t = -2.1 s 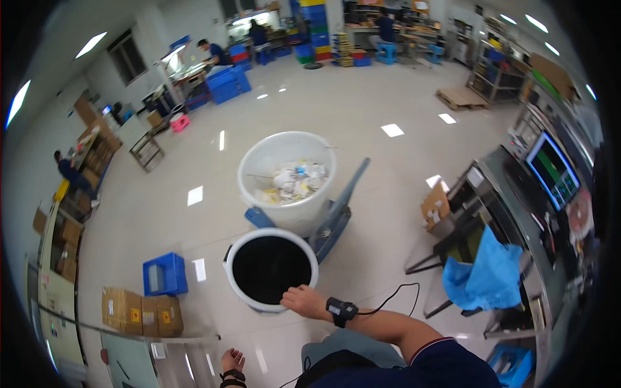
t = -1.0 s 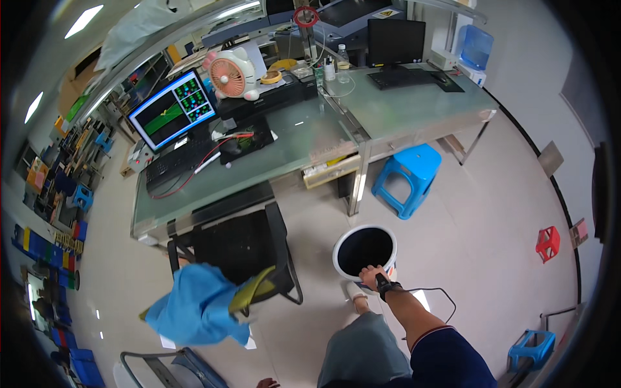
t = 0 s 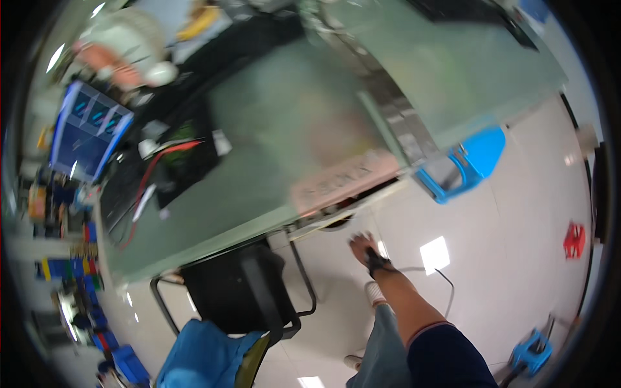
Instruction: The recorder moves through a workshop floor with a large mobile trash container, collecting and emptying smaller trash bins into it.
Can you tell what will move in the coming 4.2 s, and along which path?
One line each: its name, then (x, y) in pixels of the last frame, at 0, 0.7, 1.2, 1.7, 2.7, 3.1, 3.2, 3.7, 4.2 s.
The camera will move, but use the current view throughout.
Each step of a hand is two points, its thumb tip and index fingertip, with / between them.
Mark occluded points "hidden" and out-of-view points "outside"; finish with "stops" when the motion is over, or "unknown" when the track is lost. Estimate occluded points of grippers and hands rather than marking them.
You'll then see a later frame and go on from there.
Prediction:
blue cart with large white trash tub: (200, 365) (200, 365) (200, 365) (206, 369) (187, 380) (179, 377) (177, 376) (168, 377) (163, 374)
left hand: outside/(333, 387) outside outside outside outside outside outside outside outside
right hand: (375, 241)/(374, 238) (364, 326)/(367, 319) outside outside outside outside outside outside (158, 384)/(156, 381)

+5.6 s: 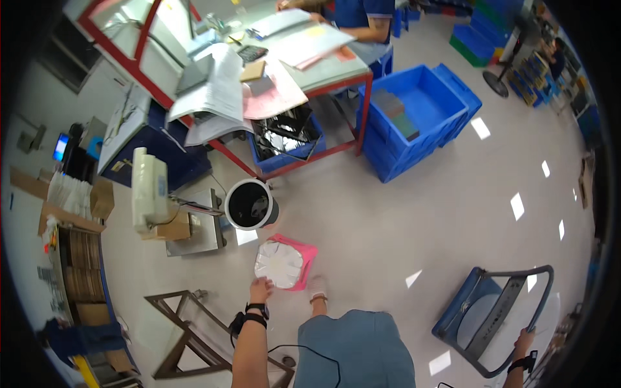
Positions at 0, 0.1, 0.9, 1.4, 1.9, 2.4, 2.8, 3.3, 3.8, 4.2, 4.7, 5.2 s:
blue cart with large white trash tub: (505, 325) (498, 331) (483, 336) (498, 328) (533, 363) (515, 383) (515, 383) (515, 383) (515, 383) (515, 383) (525, 354) (507, 312)
green and beige cartoon bin: (250, 205) (250, 205) (263, 208) (342, 208) (555, 207) hidden hidden (523, 362) (520, 370) hidden (548, 180) (322, 186)
left hand: (271, 282)/(273, 283) (263, 257)/(265, 258) (260, 223)/(263, 226) (319, 208)/(318, 209) (542, 243)/(545, 222) (529, 354)/(535, 353) (524, 357)/(523, 361) (478, 375)/(481, 377) (475, 383)/(477, 383) (550, 333)/(557, 325) (543, 200)/(538, 184) (321, 206)/(320, 205)
right hand: (527, 331)/(534, 325) (526, 340)/(536, 335) (506, 369)/(508, 369) (479, 353)/(486, 352) (455, 360)/(466, 352) outside outside outside outside outside (453, 371)/(477, 361) (457, 363)/(471, 356)

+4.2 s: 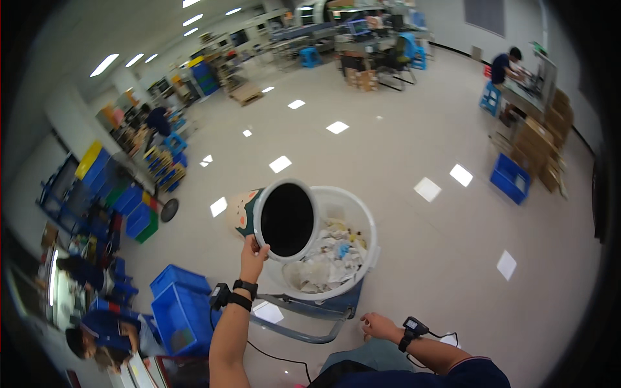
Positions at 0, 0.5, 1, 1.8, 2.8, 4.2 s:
blue cart with large white trash tub: (322, 254) (297, 260) (280, 279) (308, 266) (365, 202) (256, 172)
green and beige cartoon bin: (278, 218) (180, 285) outside outside (231, 379) hidden
left hand: (272, 248)/(265, 242) (186, 301)/(181, 301) outside outside (258, 387)/(259, 383) (265, 255)/(273, 262)
right hand: (365, 327)/(365, 320) (307, 336)/(298, 318) (307, 328)/(302, 317) (327, 315)/(325, 304) (425, 195)/(425, 195) (300, 149)/(299, 149)

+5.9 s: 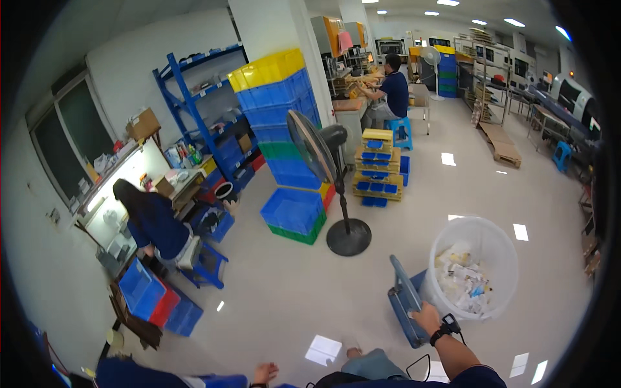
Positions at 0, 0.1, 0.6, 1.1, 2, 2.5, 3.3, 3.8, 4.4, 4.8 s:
blue cart with large white trash tub: (464, 275) (466, 268) (426, 250) (418, 264) (417, 249) stops
green and beige cartoon bin: (226, 194) (226, 194) (226, 194) (226, 194) (226, 194) (226, 194) (242, 181) (245, 177) (263, 193) (300, 185)
left hand: (270, 362)/(274, 363) (265, 361)/(268, 362) (220, 314)/(224, 316) (219, 225)/(222, 228) (226, 198)/(227, 200) (232, 204)/(234, 207) (241, 190)/(242, 192) (242, 181)/(244, 182) (272, 193)/(272, 197) (294, 198)/(294, 201)
right hand: (414, 311)/(422, 307) (415, 303)/(422, 302) (401, 270)/(410, 269) (427, 293)/(430, 303) (278, 214)/(281, 218) (256, 192)/(258, 196) (253, 220)/(254, 224) (252, 207)/(255, 207) (264, 213)/(268, 210) (330, 207)/(335, 207)

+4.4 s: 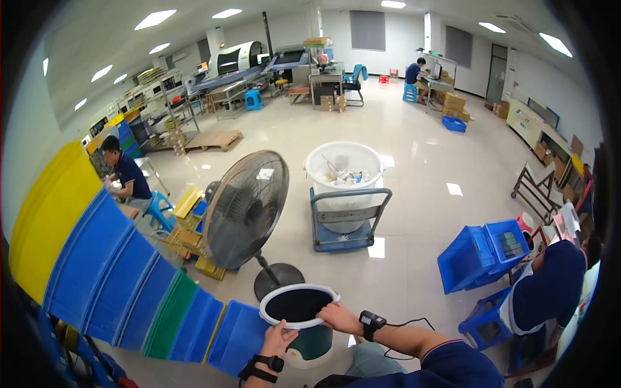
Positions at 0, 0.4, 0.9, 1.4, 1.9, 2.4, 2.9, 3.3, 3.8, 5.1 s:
green and beige cartoon bin: (301, 320) (351, 201) (333, 160) (343, 151) (350, 152) (344, 146) (378, 151) (427, 194) (374, 290) outside
left hand: (283, 322)/(288, 324) (303, 278)/(307, 279) (294, 354)/(296, 356) (295, 336)/(300, 339) (299, 335)/(302, 340) (302, 340)/(306, 342) (309, 343)/(311, 345) (297, 369)/(301, 370) outside outside
right hand: (324, 324)/(321, 317) (359, 191)/(359, 185) (364, 169)/(361, 173) (369, 171)/(362, 172) (375, 173)/(369, 176) (378, 157)/(374, 161) (394, 152)/(399, 151) (437, 189)/(441, 191) (377, 286)/(378, 281) outside

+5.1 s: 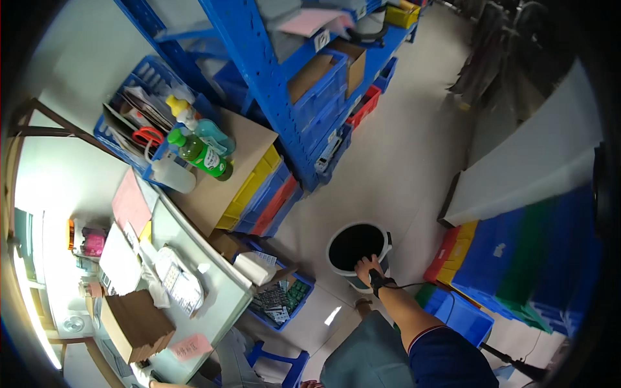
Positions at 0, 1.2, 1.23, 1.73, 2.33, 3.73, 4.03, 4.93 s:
green and beige cartoon bin: (359, 253) (307, 241) (307, 241) (307, 241) hidden hidden hidden hidden
left hand: (310, 383)/(314, 382) (319, 380)/(321, 380) (318, 378)/(320, 377) (316, 329)/(318, 324) (374, 338)/(372, 334) unknown
right hand: (361, 270)/(359, 268) (329, 271)/(326, 265) (333, 276)/(331, 272) (395, 352)/(396, 353) outside unknown

